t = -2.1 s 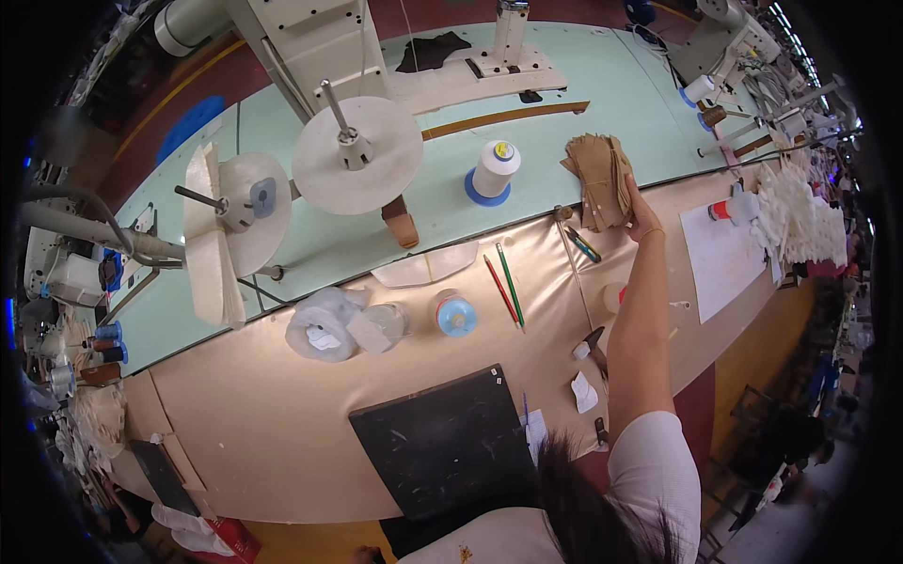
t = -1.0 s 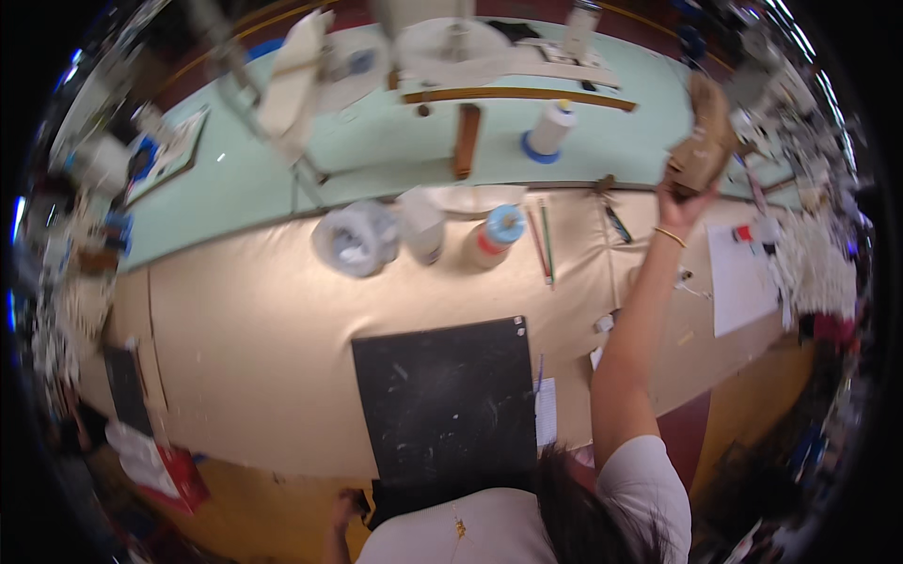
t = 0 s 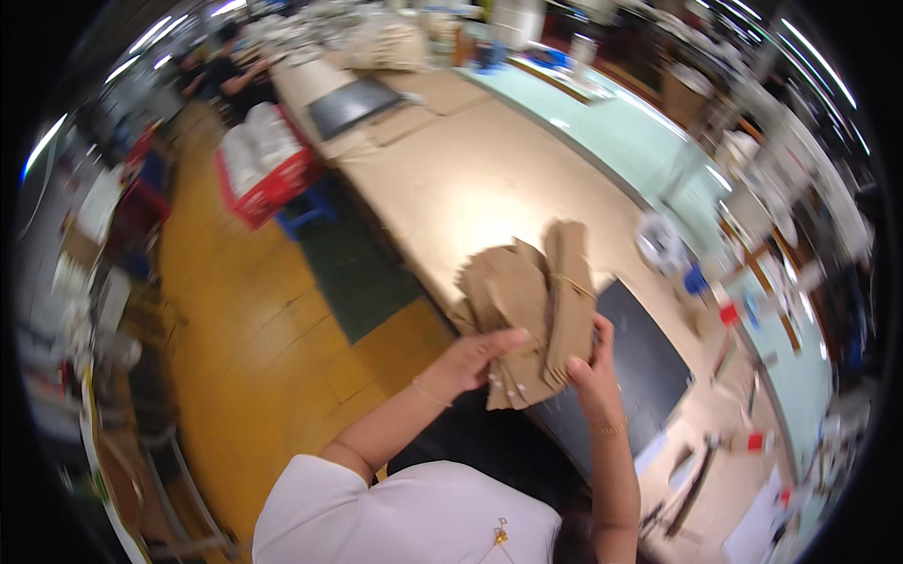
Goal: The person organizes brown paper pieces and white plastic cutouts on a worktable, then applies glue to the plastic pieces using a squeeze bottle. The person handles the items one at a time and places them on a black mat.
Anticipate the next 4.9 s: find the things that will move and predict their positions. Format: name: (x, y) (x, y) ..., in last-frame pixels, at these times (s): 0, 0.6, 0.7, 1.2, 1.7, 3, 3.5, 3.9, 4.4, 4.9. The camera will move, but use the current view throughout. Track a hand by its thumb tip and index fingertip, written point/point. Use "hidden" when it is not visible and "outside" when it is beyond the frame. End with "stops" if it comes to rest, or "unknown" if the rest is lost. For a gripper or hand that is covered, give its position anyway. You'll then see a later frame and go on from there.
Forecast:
narrow bundle of brown paper pieces: (569, 299) (636, 277) (638, 264) (560, 240) (569, 248) stops
fanned bundle of brown paper pieces: hidden hidden hidden (459, 320) (549, 329) (609, 238) (604, 233) stops
rubber-banded bundle of curved brown paper pieces: (508, 321) (518, 312) (502, 302) (428, 328) (515, 331) (519, 307) (563, 348) (549, 305) (510, 212) (513, 213)
left hand: (522, 332)/(533, 317) (499, 308)/(520, 301) (473, 295)/(496, 287) (404, 299)/(439, 285) (503, 319)/(514, 316) (520, 319)/(507, 291) (559, 345)/(557, 327) (546, 286)/(541, 272) (514, 189)/(506, 188) (535, 224)/(527, 196)
right hand: (571, 357)/(584, 310) (637, 275)/(631, 260) (644, 254)/(635, 243) (548, 271)/(553, 252) (566, 338)/(557, 329) (625, 266)/(639, 261) (579, 382)/(588, 364) (591, 405)/(598, 393) (605, 390)/(608, 380) (655, 258)/(666, 248)

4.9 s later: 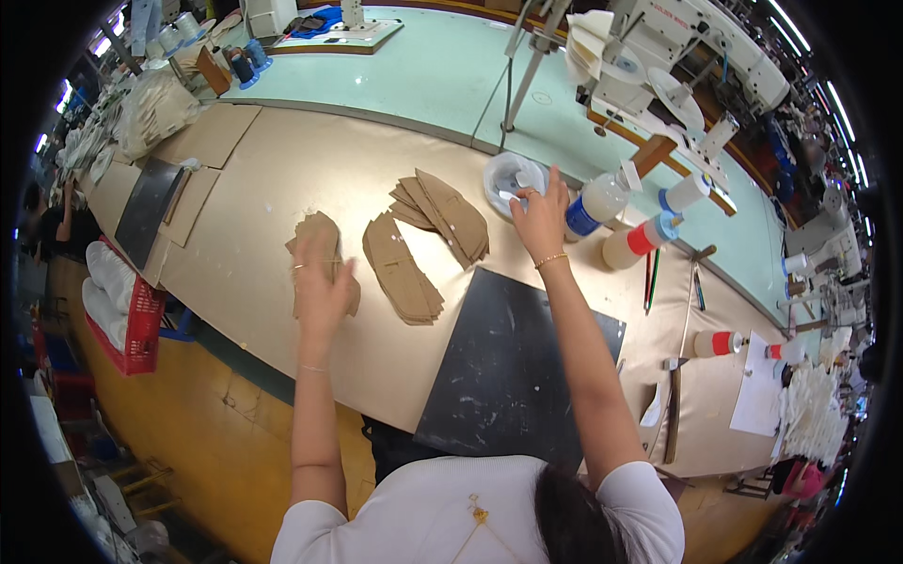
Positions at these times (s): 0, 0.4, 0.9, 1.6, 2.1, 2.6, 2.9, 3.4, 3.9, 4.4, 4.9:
translucent white plastic bag: (514, 183) (527, 190) (518, 194) (501, 203) (493, 207) (491, 203) (492, 203) (491, 200) (497, 200) (499, 207) (513, 212)
bunch of gray and white plastic cutouts: hidden hidden hidden hidden hidden hidden hidden (484, 216) (480, 211) (466, 214) (471, 298)
left hand: (351, 261)/(327, 233) (516, 212)/(522, 196) (530, 221)/(525, 187) (513, 223)/(497, 208) (503, 223)/(493, 205) (497, 198)/(499, 189) (498, 199)/(498, 191) (501, 197)/(500, 189) (495, 198)/(493, 194) (485, 214)/(483, 205) (487, 292)/(484, 269)
right hand: (518, 204)/(528, 184) (534, 209)/(550, 188) (528, 226)/(554, 213) (525, 223)/(531, 211) (516, 223)/(522, 206) (514, 223)/(520, 201) (511, 222)/(525, 199) (514, 222)/(519, 207) (518, 221)/(521, 210) (534, 219)/(533, 203) (505, 226)/(488, 223)

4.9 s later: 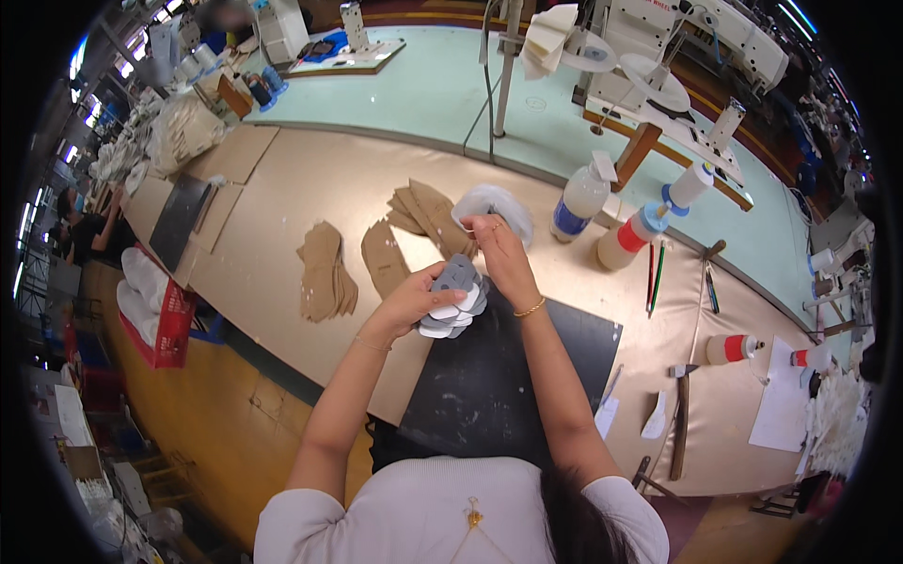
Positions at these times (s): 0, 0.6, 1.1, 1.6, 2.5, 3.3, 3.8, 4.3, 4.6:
bunch of gray and white plastic cutouts: (453, 298) (526, 373) (492, 373) (484, 372) (497, 372) (486, 379) (470, 378) stops
gray plastic cutout with hole: hidden hidden (547, 353) (534, 349) (578, 362) (570, 369) (530, 399) (521, 399) (521, 399)
left hand: (466, 291)/(467, 271) (538, 380)/(535, 326) (505, 347)/(508, 337) (497, 357)/(498, 343) (508, 358)/(513, 341) (484, 358)/(496, 354) (470, 367)/(476, 351) (472, 370)/(475, 354) (474, 373)/(476, 357)
right hand: (478, 226)/(467, 225) (548, 352)/(552, 339) (545, 345)/(545, 331) (528, 351)/(544, 325) (576, 362)/(584, 338) (577, 373)/(578, 359) (530, 401)/(538, 382) (536, 369)/(551, 358) (533, 372)/(548, 363)

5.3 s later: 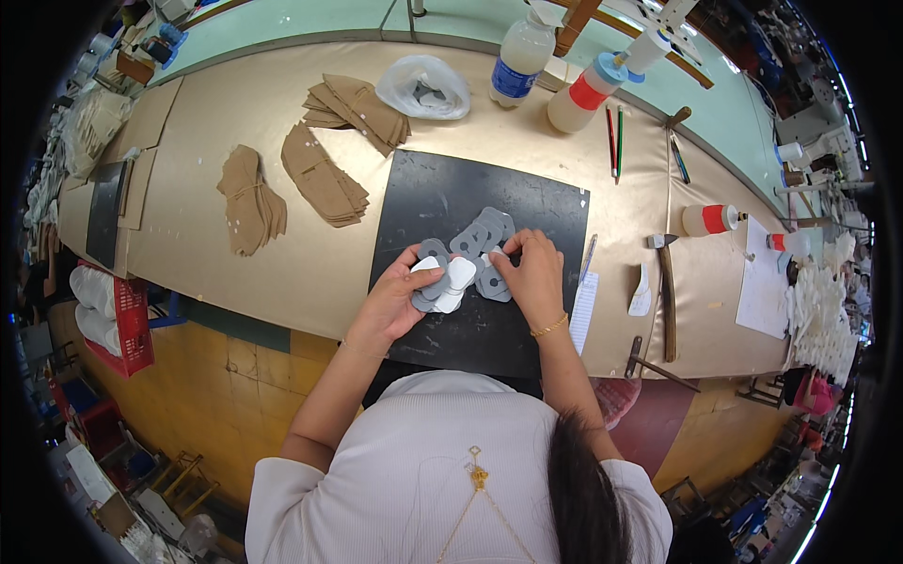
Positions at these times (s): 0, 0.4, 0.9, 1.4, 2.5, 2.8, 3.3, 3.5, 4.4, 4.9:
bunch of gray and white plastic cutouts: (440, 278) (438, 278) (435, 280) (432, 278) (422, 285) (446, 308) (444, 307) (444, 306) (432, 310) (444, 297)
gray plastic cutout with hole: hidden hidden hidden hidden hidden hidden (481, 251) (501, 237) (500, 228) (507, 225)
left hand: (438, 270)/(438, 247) (436, 271)/(434, 247) (431, 274)/(433, 253) (424, 268)/(436, 255) (416, 272)/(424, 259) (441, 291)/(451, 278) (443, 289)/(449, 279) (444, 288)/(450, 279) (430, 292)/(438, 283) (442, 280)/(448, 270)
right hand: (496, 257)/(509, 247) (493, 265)/(507, 256) (512, 260)/(520, 253) (499, 237)/(517, 208) (488, 246)/(494, 240) (493, 251)/(497, 238) (502, 245)/(506, 235) (519, 231)/(523, 222) (494, 247)/(508, 231) (499, 233)/(507, 220)

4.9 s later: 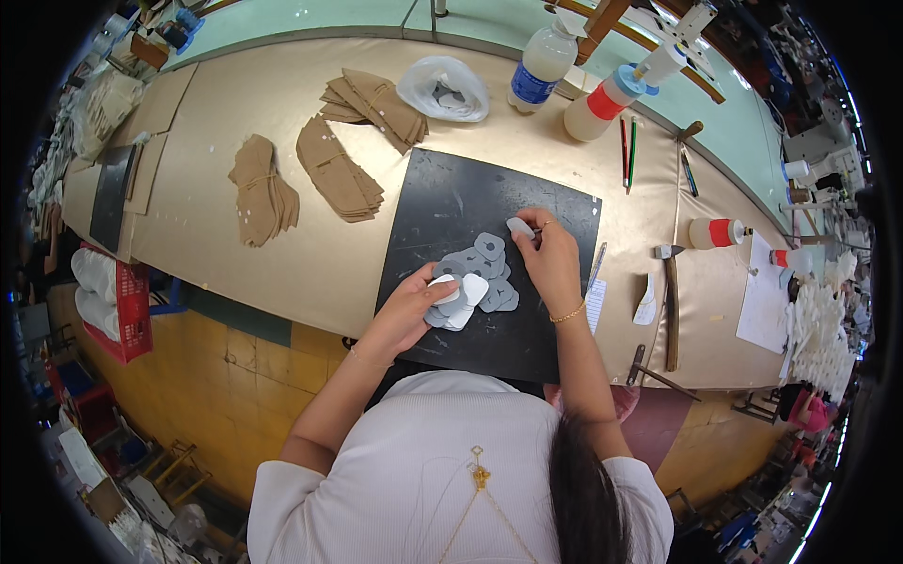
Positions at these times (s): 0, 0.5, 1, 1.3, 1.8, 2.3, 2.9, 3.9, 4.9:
bunch of gray and white plastic cutouts: (454, 298) (446, 297) (444, 292) (433, 287) (430, 285) (429, 285) (422, 287) stops
gray plastic cutout with hole: (521, 228) (490, 245) (516, 209) (518, 210) (518, 210) hidden hidden hidden hidden
left hand: (454, 280)/(459, 270) (443, 280)/(448, 270) (443, 280)/(448, 268) (432, 275)/(436, 262) (427, 272)/(431, 259) (425, 273)/(430, 261) (417, 272)/(421, 260) stops
right hand: (512, 236)/(519, 224) (490, 250)/(498, 226) (515, 216)/(528, 203) (494, 264)/(499, 242) (521, 230)/(529, 217) (476, 271)/(484, 253) (514, 229)/(528, 211) (492, 237)/(503, 222) (472, 281)/(480, 267)

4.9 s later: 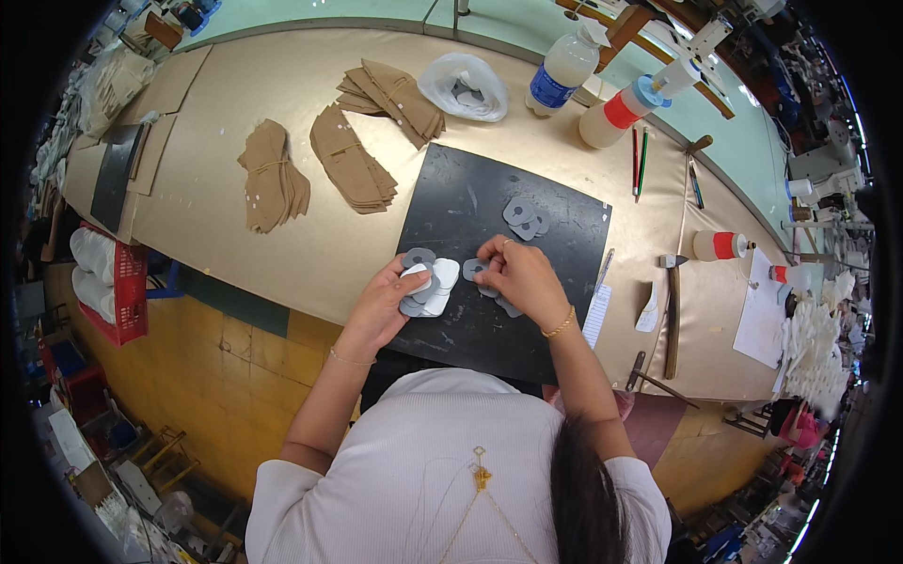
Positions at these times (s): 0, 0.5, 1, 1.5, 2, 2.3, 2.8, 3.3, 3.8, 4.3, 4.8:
right hand: (480, 280)/(489, 267) (522, 231)/(544, 206) (514, 297)/(522, 276) (540, 282)/(540, 272) (558, 264)/(557, 253) (552, 254)/(553, 245) (533, 263)/(550, 247) (523, 286)/(537, 275) (529, 267)/(547, 250) (523, 245)/(544, 223) (486, 280)/(499, 258)

